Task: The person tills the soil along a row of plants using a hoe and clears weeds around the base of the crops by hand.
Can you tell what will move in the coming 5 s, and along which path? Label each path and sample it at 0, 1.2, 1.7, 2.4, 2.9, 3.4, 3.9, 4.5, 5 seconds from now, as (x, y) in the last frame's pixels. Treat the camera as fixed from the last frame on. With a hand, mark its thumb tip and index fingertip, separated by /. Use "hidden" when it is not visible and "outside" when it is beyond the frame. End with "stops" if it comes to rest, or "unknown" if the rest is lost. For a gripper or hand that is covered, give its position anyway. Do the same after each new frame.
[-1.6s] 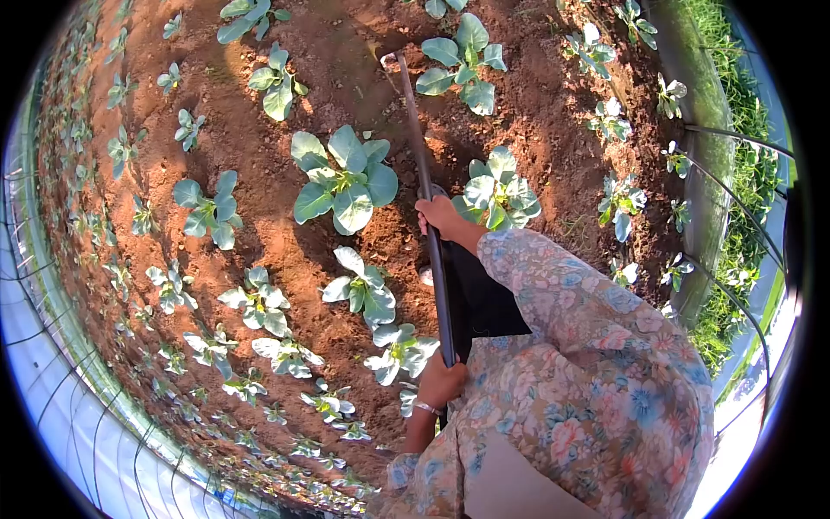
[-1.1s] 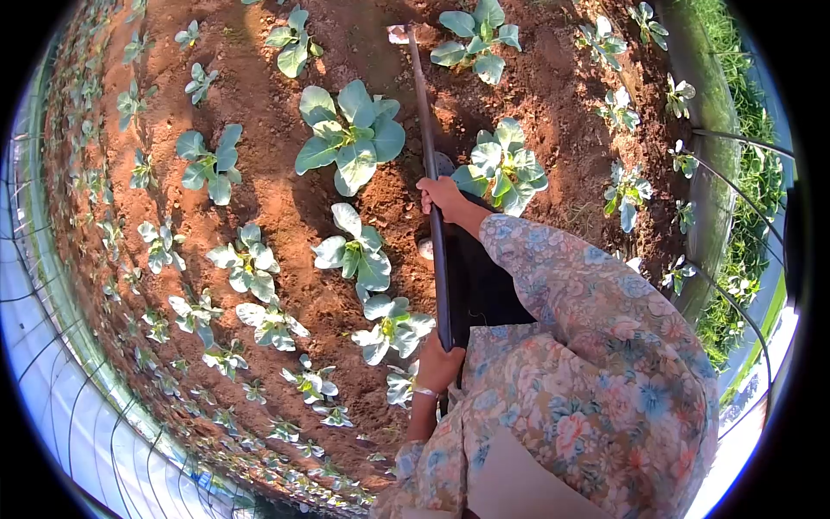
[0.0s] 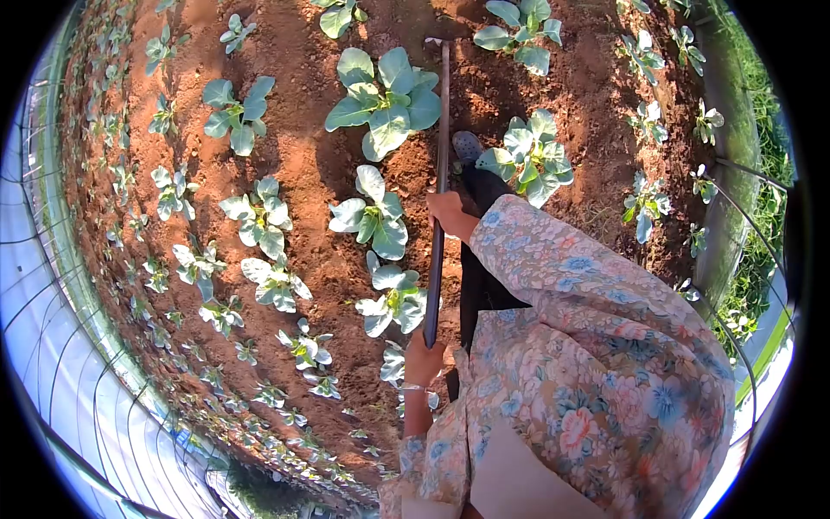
long-handled hoe: (442, 175) (427, 276) (454, 148) (416, 43) (363, 75) (396, 72) (319, 125) (369, 185) (327, 134)
left hand: (442, 342)/(428, 335) (428, 442)/(416, 435) (448, 345)/(432, 330) (422, 193)/(403, 189) (288, 329)/(274, 307) (397, 235)/(380, 232) (432, 264)/(421, 272) (500, 351)/(499, 344) (414, 213)/(412, 215)
right hand: (428, 197)/(430, 208) (406, 291)/(418, 294) (435, 124)/(446, 132) (410, 65)/(412, 72) (351, 110)/(362, 111) (396, 84)/(408, 80) (328, 138)/(337, 136) (384, 202)/(395, 190) (329, 135)/(337, 135)

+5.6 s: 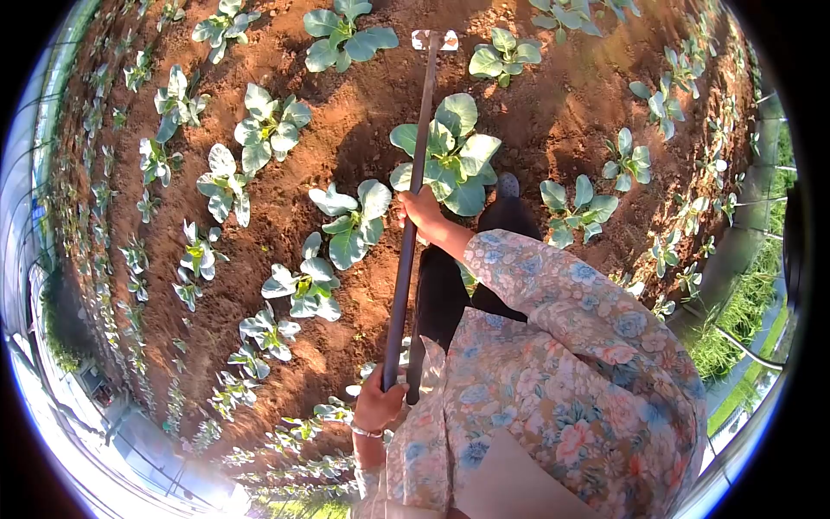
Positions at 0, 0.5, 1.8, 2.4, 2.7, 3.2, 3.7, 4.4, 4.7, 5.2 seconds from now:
long-handled hoe: (415, 192) (490, 166) (544, 72) (563, 36) (577, 75) (591, 99) (550, 129) (548, 162) (559, 155) (611, 172)
left hand: (406, 386)/(401, 375) (509, 365)/(503, 358) (600, 223)/(592, 216) (619, 173)/(609, 164) (613, 193)/(606, 185) (580, 247)/(566, 232) (475, 213)/(468, 190) (451, 253)/(450, 229) (472, 302)/(459, 277) (563, 264)/(553, 252)
right hand: (399, 193)/(411, 195) (464, 185)/(477, 184) (512, 80)/(521, 88) (528, 36)/(533, 42) (547, 74)/(554, 82) (569, 100)/(571, 109) (526, 118)/(525, 125) (516, 149)/(512, 154) (524, 145)/(524, 155) (589, 165)/(585, 173)

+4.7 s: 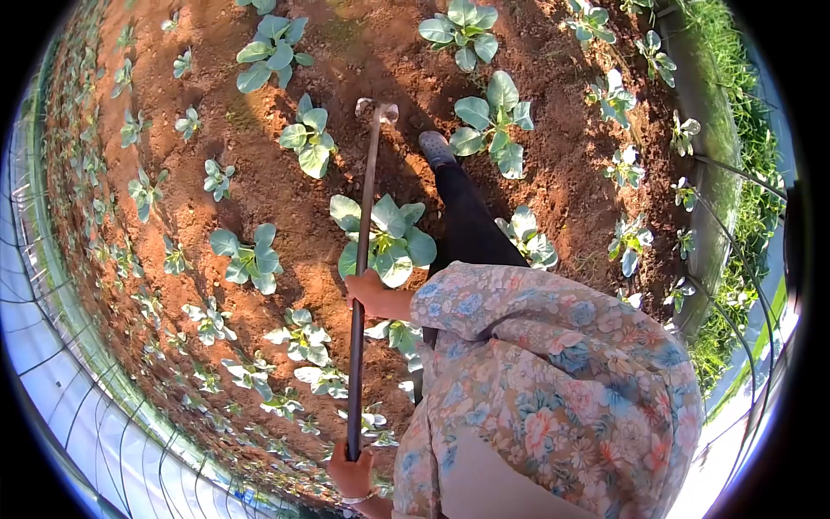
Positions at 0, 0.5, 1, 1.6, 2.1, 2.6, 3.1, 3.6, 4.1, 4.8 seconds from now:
long-handled hoe: (362, 259) (423, 150) (433, 207) (505, 91) (475, 25) (427, 27) (476, 11) (451, 11) (446, 54) (447, 2)
left hand: (367, 451)/(356, 443) (444, 325)/(437, 315) (402, 399)/(389, 386) (426, 232)/(414, 217) (447, 118)/(428, 110) (346, 160)/(336, 149) (438, 96)/(426, 93) (353, 114)/(348, 113) (298, 166)/(293, 162) (390, 75)/(378, 75)
right hand: (348, 279)/(357, 280) (413, 161)/(422, 164) (413, 221)/(420, 227) (486, 92)/(489, 97) (459, 33)/(463, 41) (403, 46)/(413, 54) (459, 22)/(471, 33) (415, 34)/(424, 44) (396, 79)/(407, 88) (422, 27)/(433, 33)

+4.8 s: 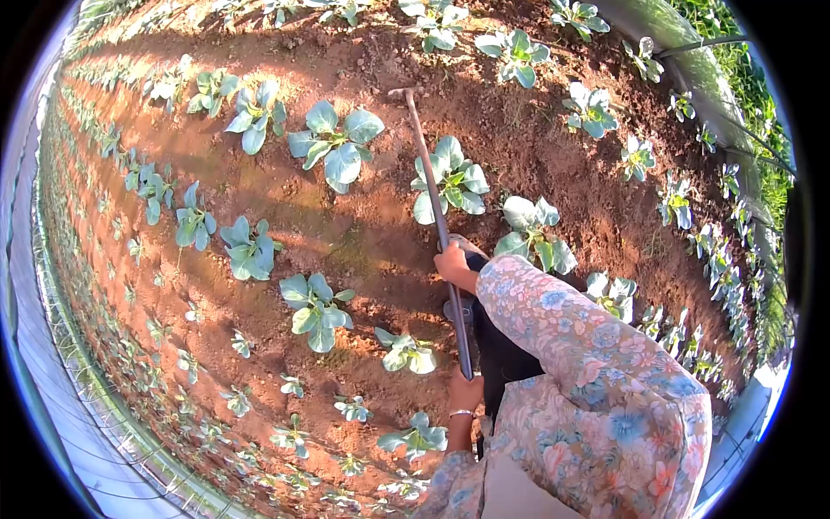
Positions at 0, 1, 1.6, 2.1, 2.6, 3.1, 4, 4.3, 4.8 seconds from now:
long-handled hoe: (441, 227) (467, 189) (475, 170) (429, 179) (411, 214) (401, 225) (394, 228) (392, 191) (413, 246)
left hand: (477, 374)/(468, 375) (488, 364)/(472, 356) (505, 326)/(487, 319) (497, 346)/(480, 342) (466, 356)/(457, 355) (463, 405)/(451, 402) (469, 394)/(458, 391) (450, 321)/(441, 319) (485, 403)/(474, 400)
right hand: (437, 257)/(448, 252) (459, 222)/(464, 227) (469, 188)/(475, 193) (423, 203)/(432, 206) (419, 249)/(421, 241) (404, 276)/(418, 272) (400, 269)/(411, 267) (395, 200)/(402, 208) (420, 288)/(432, 285)

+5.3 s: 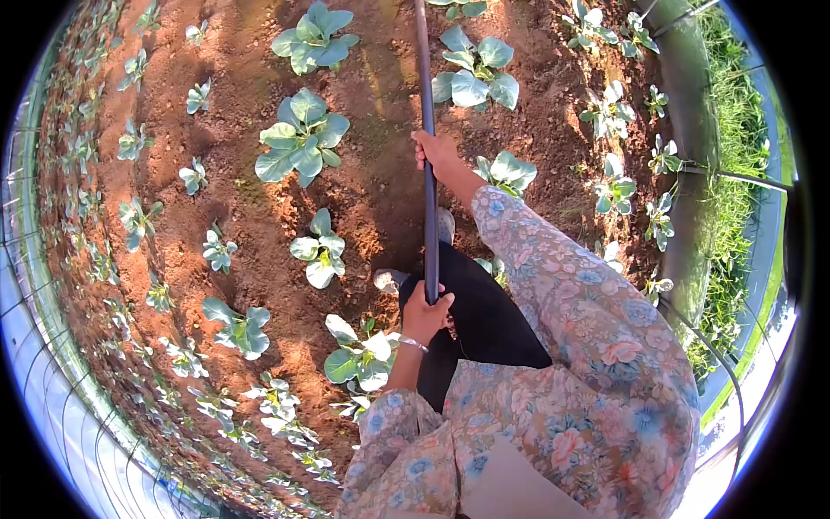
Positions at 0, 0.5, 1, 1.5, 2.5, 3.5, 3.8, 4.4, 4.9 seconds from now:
long-handled hoe: (428, 130) (362, 272) (355, 318) (355, 347) (326, 194) (403, 173) (390, 199) (393, 19) (416, 76)
left hand: (451, 295)/(440, 293) (362, 417)/(355, 416) (363, 465)/(356, 463) (356, 479)/(350, 476) (323, 394)/(311, 392) (389, 361)/(378, 350) (346, 399)/(337, 394) (405, 134)/(399, 137) (334, 282)/(318, 271)
right hand: (413, 133)/(419, 145) (351, 284)/(356, 296) (345, 342)/(353, 351) (346, 352)/(352, 359) (316, 220)/(321, 228) (393, 197)/(396, 207) (377, 229)/(380, 235) (380, 37)/(387, 45) (382, 112)/(390, 115)

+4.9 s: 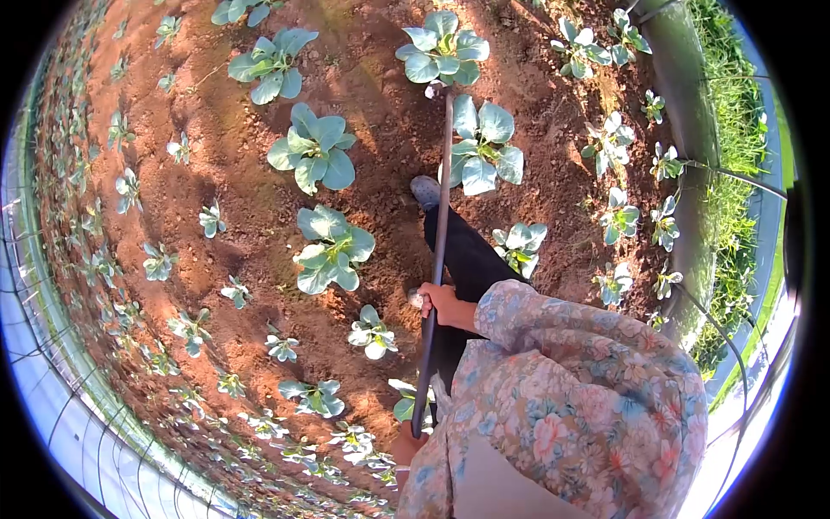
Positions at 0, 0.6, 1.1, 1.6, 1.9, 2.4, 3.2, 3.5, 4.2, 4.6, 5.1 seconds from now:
long-handled hoe: (440, 247) (502, 130) (477, 153) (470, 65) (455, 108) (499, 74) (476, 34) (450, 76) (353, 109) (351, 244) (372, 228)
left hand: (424, 434)/(412, 428) (468, 259)/(451, 241) (413, 338)/(401, 330) (446, 180)/(428, 173) (419, 286)/(404, 277) (479, 183)/(468, 177) (472, 111)/(461, 111) (427, 213)/(409, 205) (399, 247)/(381, 246) (399, 394)/(387, 391) (397, 364)/(385, 358)
right hand: (418, 289)/(426, 293) (487, 131)/(489, 138) (447, 176)/(453, 184) (453, 76)/(451, 88) (433, 130)/(438, 140) (486, 85)/(489, 95) (457, 52)/(463, 58) (430, 97)/(437, 104) (350, 122)/(356, 125) (353, 268)/(360, 276) (370, 207)/(375, 217)

